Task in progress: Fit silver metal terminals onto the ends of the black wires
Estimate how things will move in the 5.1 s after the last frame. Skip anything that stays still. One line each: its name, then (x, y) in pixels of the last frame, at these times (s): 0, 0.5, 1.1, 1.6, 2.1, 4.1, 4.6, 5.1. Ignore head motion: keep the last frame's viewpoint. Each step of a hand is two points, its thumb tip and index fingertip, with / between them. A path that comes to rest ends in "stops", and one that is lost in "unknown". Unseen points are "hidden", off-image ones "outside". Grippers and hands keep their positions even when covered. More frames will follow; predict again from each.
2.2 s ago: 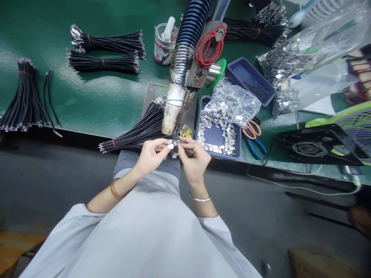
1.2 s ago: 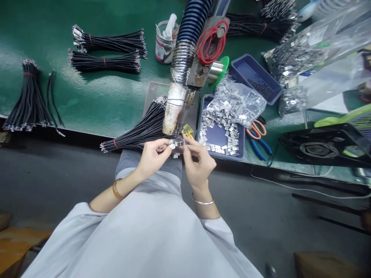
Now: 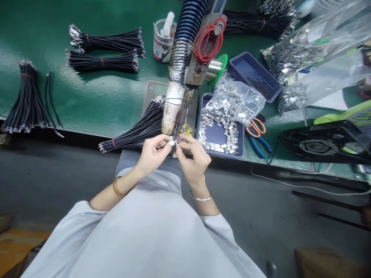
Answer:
thin silver solder wire: hidden (192, 115) (192, 115) (192, 115) (188, 116) (196, 128) (211, 122) hidden
right hand: (177, 144)/(176, 148) (184, 142)/(186, 146) (203, 149)/(202, 147) (179, 145)/(177, 148) (178, 142)/(176, 146) (208, 153)/(209, 156) (221, 151)/(220, 154) (217, 128)/(214, 129)

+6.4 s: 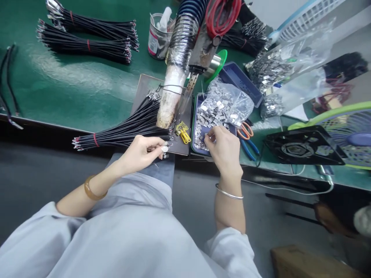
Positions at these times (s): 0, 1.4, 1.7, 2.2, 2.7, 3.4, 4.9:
black wire: (155, 148) (156, 144) (156, 144) (157, 141) stops
left hand: (166, 148)/(165, 154) (170, 149)/(164, 152) (169, 148)/(165, 151) (169, 141)/(168, 147) (169, 139)/(170, 144) (170, 143)/(172, 147) (171, 141)/(172, 144)
right hand: (208, 135)/(209, 139) (182, 151)/(178, 147) (177, 150)/(175, 151) (172, 147)/(171, 152) (173, 143)/(171, 146) (175, 145)/(175, 146) (175, 142)/(175, 147)

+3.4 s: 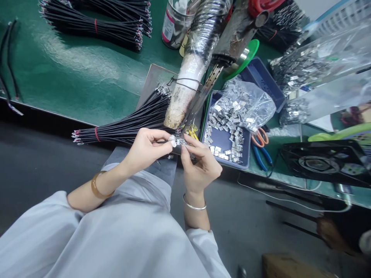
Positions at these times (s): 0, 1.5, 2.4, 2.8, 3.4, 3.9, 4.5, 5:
black wire: (162, 141) (164, 140) (163, 140) (164, 142) (163, 149) (164, 141) stops
thin silver solder wire: (194, 124) hidden (199, 121) (197, 122) (194, 125) (198, 122) (199, 116) (196, 120)
left hand: (176, 145)/(178, 148) (177, 143)/(178, 146) (177, 143)/(175, 148) (176, 144)/(179, 148) (175, 151)/(177, 157) (176, 143)/(176, 148) stops

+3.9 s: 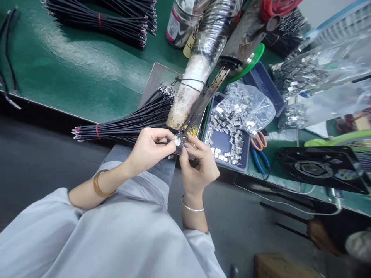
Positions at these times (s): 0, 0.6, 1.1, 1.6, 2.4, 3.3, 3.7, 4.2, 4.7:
black wire: (166, 141) (166, 142) (166, 140) (165, 157) hidden hidden hidden hidden hidden
black wire: hidden hidden hidden hidden hidden (164, 148) (161, 150) (162, 141) (165, 139)
silver metal terminal: (183, 140) (184, 139) (183, 140) (184, 159) hidden hidden hidden hidden hidden
thin silver solder wire: (201, 124) (202, 117) (199, 121) (238, 151) hidden hidden hidden hidden hidden
left hand: (178, 143)/(177, 149) (178, 144)/(177, 149) (179, 142)/(176, 149) (174, 159)/(175, 166) (173, 151)/(175, 156) (176, 148)/(176, 153) (172, 150)/(171, 159) (177, 146)/(175, 151) (178, 143)/(179, 148)
right hand: (183, 148)/(182, 150) (183, 146)/(182, 151) (183, 146)/(183, 151) (203, 160)/(210, 162) (215, 139)/(218, 143) (180, 149)/(178, 150) (177, 150)/(175, 152) (190, 155)/(188, 154) (180, 150)/(181, 153)

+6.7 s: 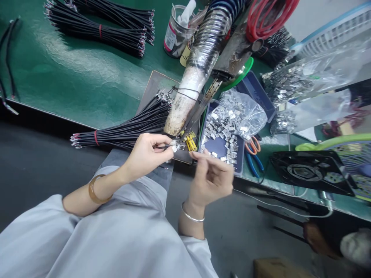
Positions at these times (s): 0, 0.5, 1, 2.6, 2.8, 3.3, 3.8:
black wire: (163, 146) (163, 144) (163, 148) (162, 146) (163, 144) (163, 146) (155, 165)
silver metal terminal: (181, 145) (181, 143) (181, 146) (180, 146) (179, 143) (180, 145) (168, 161)
thin silver solder wire: hidden (195, 111) (193, 128) (202, 113) (197, 125) (198, 125) (231, 158)
left hand: (175, 150)/(177, 154) (176, 145)/(180, 151) (174, 149)/(180, 152) (174, 148)/(175, 153) (173, 145)/(175, 149) (174, 147)/(177, 152) (167, 166)/(165, 172)
right hand: (201, 157)/(205, 157) (181, 148)/(181, 152) (185, 151)/(184, 158) (180, 152)/(179, 157) (180, 149)/(178, 153) (180, 152)/(181, 156) (243, 171)/(265, 172)

